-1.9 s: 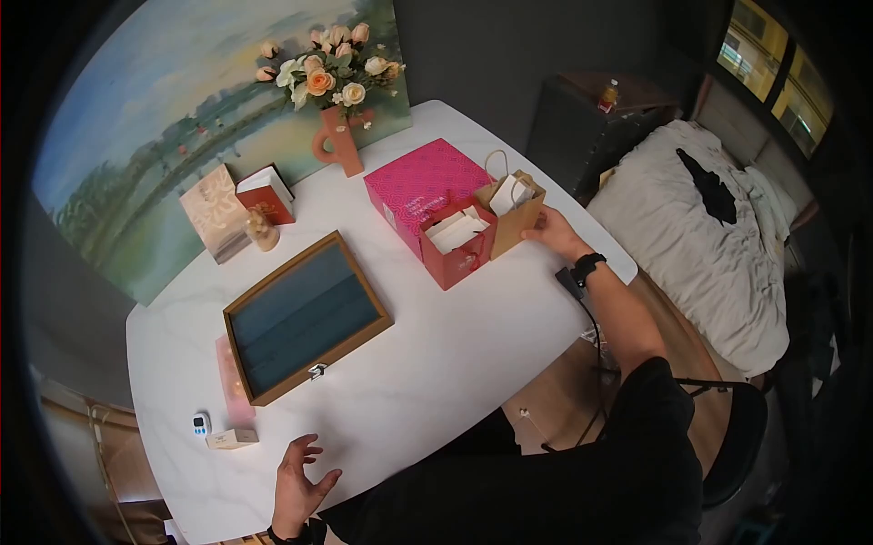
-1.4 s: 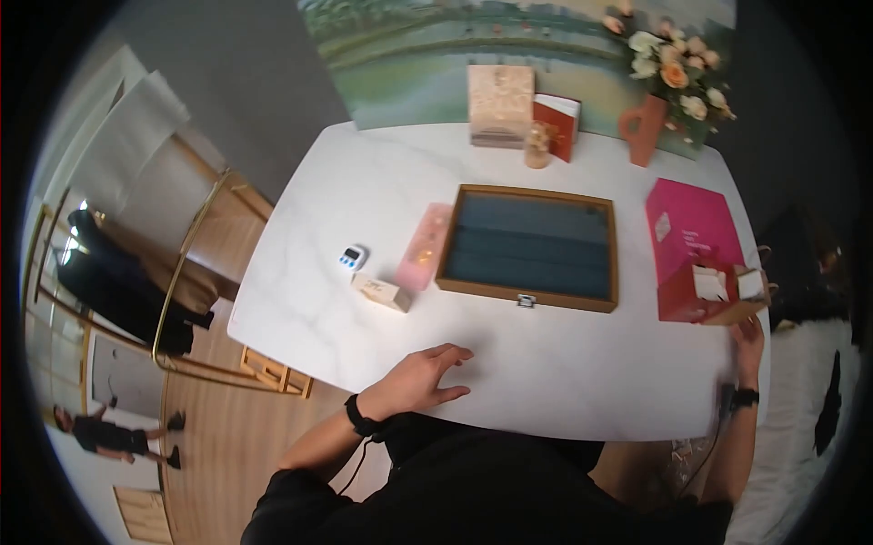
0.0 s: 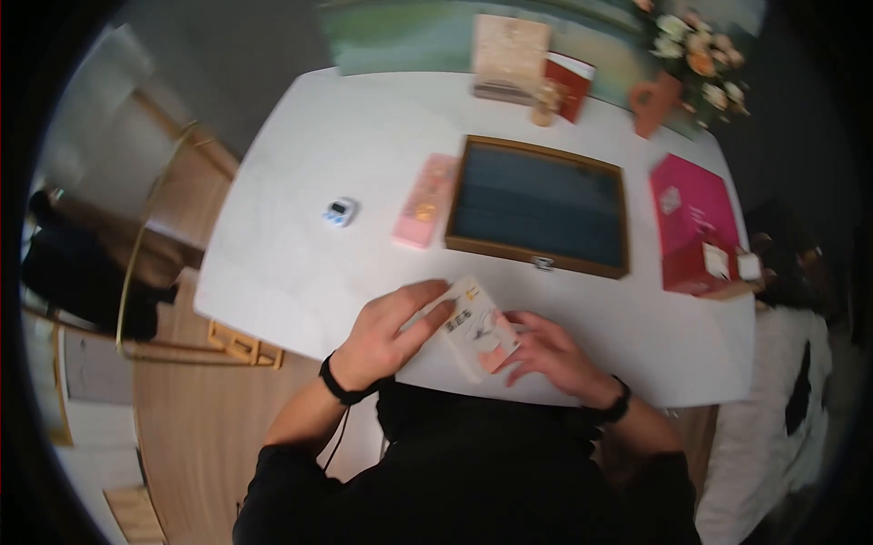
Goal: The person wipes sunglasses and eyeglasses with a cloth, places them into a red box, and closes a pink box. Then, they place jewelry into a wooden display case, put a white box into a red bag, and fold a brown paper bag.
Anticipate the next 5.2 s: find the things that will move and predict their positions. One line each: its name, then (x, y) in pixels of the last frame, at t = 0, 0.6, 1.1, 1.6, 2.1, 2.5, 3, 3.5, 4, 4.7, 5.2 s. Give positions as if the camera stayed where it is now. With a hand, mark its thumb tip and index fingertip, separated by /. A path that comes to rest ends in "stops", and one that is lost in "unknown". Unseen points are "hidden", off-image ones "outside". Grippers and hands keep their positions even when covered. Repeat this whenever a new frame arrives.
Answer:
small white printed box: (476, 327) (523, 346) (536, 339) (538, 343) (539, 342) (536, 340) (539, 338) (538, 344) (508, 339) (730, 212) (733, 206)
left hand: (430, 326)/(447, 305) (517, 355)/(527, 296) (528, 349)/(536, 293) (507, 332)/(517, 311) (503, 339)/(511, 321) (503, 333)/(512, 319) (504, 328)/(515, 314) (510, 346)/(521, 327) (509, 355)/(512, 315) (490, 350)/(498, 302) (455, 352)/(459, 317)
right hand: (513, 338)/(496, 323) (534, 348)/(530, 321) (546, 335)/(547, 302) (543, 342)/(547, 316) (546, 338)/(546, 316) (544, 331)/(546, 314) (549, 328)/(547, 309) (546, 334)/(541, 307) (540, 362)/(541, 333) (711, 247)/(745, 180) (721, 209)/(736, 182)

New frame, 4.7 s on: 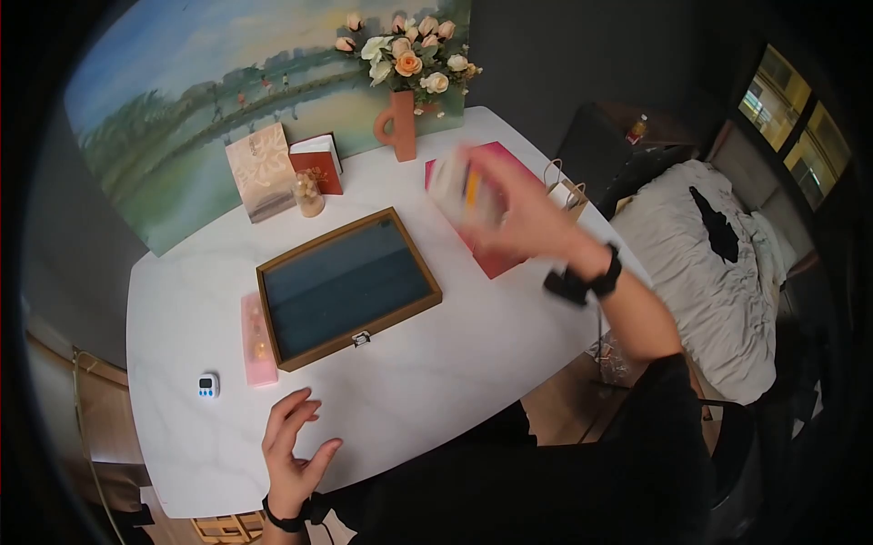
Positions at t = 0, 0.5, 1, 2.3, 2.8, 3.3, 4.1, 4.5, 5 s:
brown paper bag: (570, 199) (570, 199) (570, 199) (570, 199) (570, 199) (570, 199) (570, 199) (570, 199) (559, 216)
small white printed box: (462, 189) (509, 160) (517, 176) (520, 169) (526, 168) (532, 171) (526, 176) stops
left hand: (339, 439)/(315, 404) (328, 452)/(310, 425) stops
right hand: (468, 231)/(465, 147) (500, 171)/(506, 135) (507, 184)/(518, 157) (505, 173)/(501, 151) (521, 158)/(513, 151) (524, 160)/(519, 157) (563, 119)/(546, 106) (561, 246)/(578, 211) (547, 245)/(560, 219)

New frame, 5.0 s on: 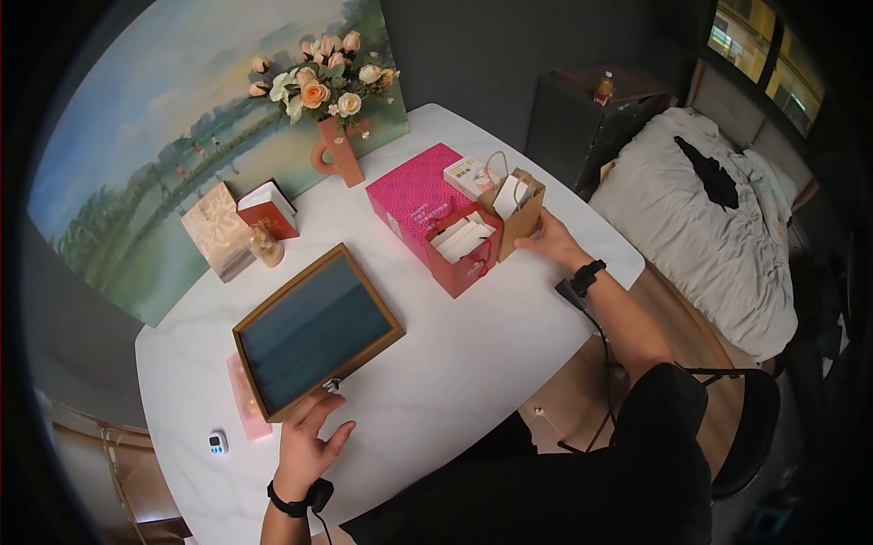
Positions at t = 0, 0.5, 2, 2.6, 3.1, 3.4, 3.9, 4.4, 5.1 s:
white and blue digital timer: (217, 441) (217, 441) hidden (239, 448) (363, 416) (571, 120) (510, 190) (508, 206) hidden
left hand: (352, 425)/(341, 403) (318, 453)/(303, 434) (236, 437)/(219, 425) (255, 461)/(234, 432) (360, 468)/(326, 427) (317, 484)/(291, 458) (320, 487)/(295, 465) (319, 488)/(297, 466) (315, 481)/(295, 462)
right hand: (514, 244)/(525, 212) (556, 193)/(563, 172) (375, 329)/(377, 289) (354, 412)/(354, 399) (377, 416)/(380, 411) (567, 133)/(573, 123) (515, 183)/(515, 172) (507, 198)/(503, 189) (557, 168)/(551, 171)

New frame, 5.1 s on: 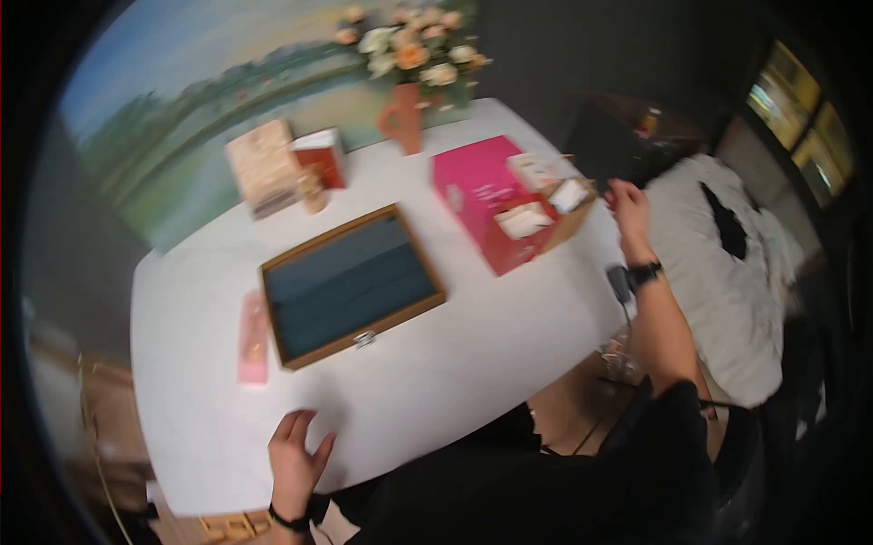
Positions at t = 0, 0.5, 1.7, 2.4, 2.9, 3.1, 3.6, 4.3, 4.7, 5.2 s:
wooden display case with glass lid: (351, 286) (350, 284) (365, 372) (365, 354) (367, 353) (368, 355) (370, 346) (361, 326) stops
pink translucent plastic jewelry box: (252, 338) (252, 338) (252, 338) (252, 338) (252, 338) (252, 338) (252, 338) (252, 338) (253, 328) (242, 383)
left hand: (328, 439)/(311, 415) (308, 363)/(281, 342) (257, 405)/(234, 379) (222, 261)/(223, 263) (252, 308)/(245, 305) (279, 374)/(264, 364) (311, 407)/(301, 402) (301, 381)/(289, 382) (270, 356)/(242, 352) (257, 415)/(230, 404)
right hand: (611, 181)/(604, 183) (438, 294)/(442, 273) (455, 316)/(455, 275) (391, 169)/(397, 150) (410, 216)/(417, 197) (449, 299)/(453, 271) (473, 336)/(471, 322) (461, 313)/(459, 298) (464, 315)/(465, 287) (436, 371)/(427, 347)

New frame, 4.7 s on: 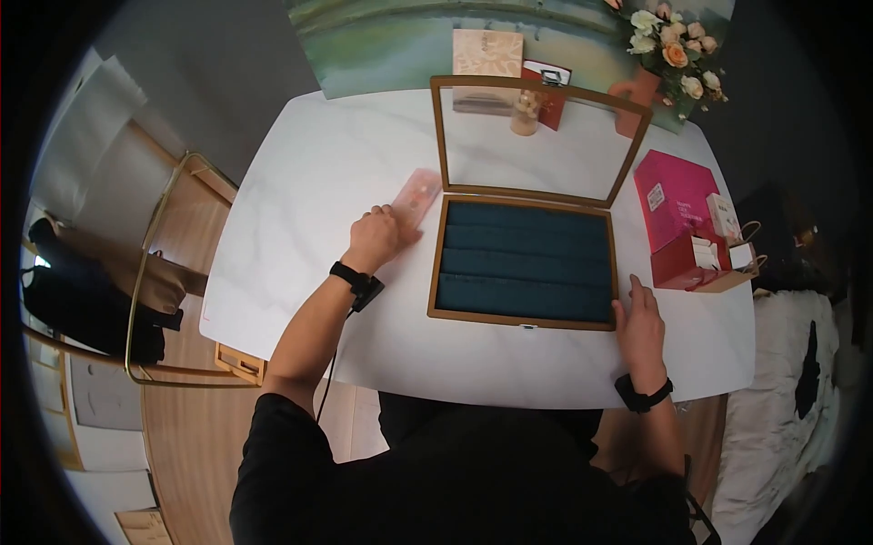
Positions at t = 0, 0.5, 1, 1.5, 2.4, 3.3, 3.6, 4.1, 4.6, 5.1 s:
pink translucent plastic jewelry box: (412, 203) (382, 246) (503, 375) (504, 367) (499, 368) (509, 356) (510, 358) (512, 359) (508, 361) (505, 361)
left hand: (415, 237)/(385, 219) (373, 284)/(349, 260) (476, 397)/(486, 355) (484, 387)/(496, 348) (488, 384)/(499, 350) (491, 382)/(499, 341) (477, 382)/(481, 317) (466, 383)/(470, 315) (463, 384)/(472, 323) (463, 383)/(471, 324)
right hand: (620, 303)/(634, 280) (581, 337)/(588, 312) (515, 402)/(516, 359) (519, 386)/(514, 353) (522, 377)/(516, 348) (521, 381)/(521, 357) (542, 361)/(536, 345) (542, 312)/(538, 305) (528, 386)/(527, 367) (526, 385)/(526, 371)

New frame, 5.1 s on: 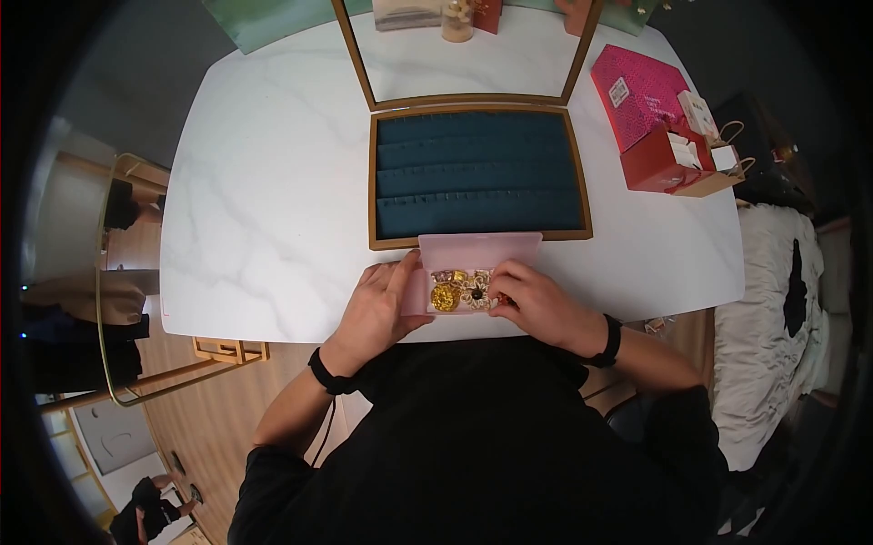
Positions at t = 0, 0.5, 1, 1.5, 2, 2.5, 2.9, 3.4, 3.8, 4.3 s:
gold and orange brooch: (496, 294) (501, 284) (478, 228) (468, 196) (477, 177) (482, 198) (484, 183) (476, 99) (473, 114) (497, 112)
left hand: (424, 319)/(418, 251) (423, 319)/(416, 248) (484, 284)/(510, 265) (451, 211)/(450, 191) (452, 188)/(457, 171) (452, 201)/(456, 195) (454, 184)/(456, 176) (454, 113)/(455, 104) (441, 132)/(447, 114) (459, 132)/(459, 113)
right hand: (495, 312)/(493, 296) (506, 287)/(503, 278) (492, 236)/(482, 229) (479, 206)/(467, 194) (495, 182)/(485, 171) (508, 200)/(509, 188) (508, 190)/(514, 174) (492, 102)/(489, 104) (485, 116)/(483, 119) (508, 115)/(506, 117)

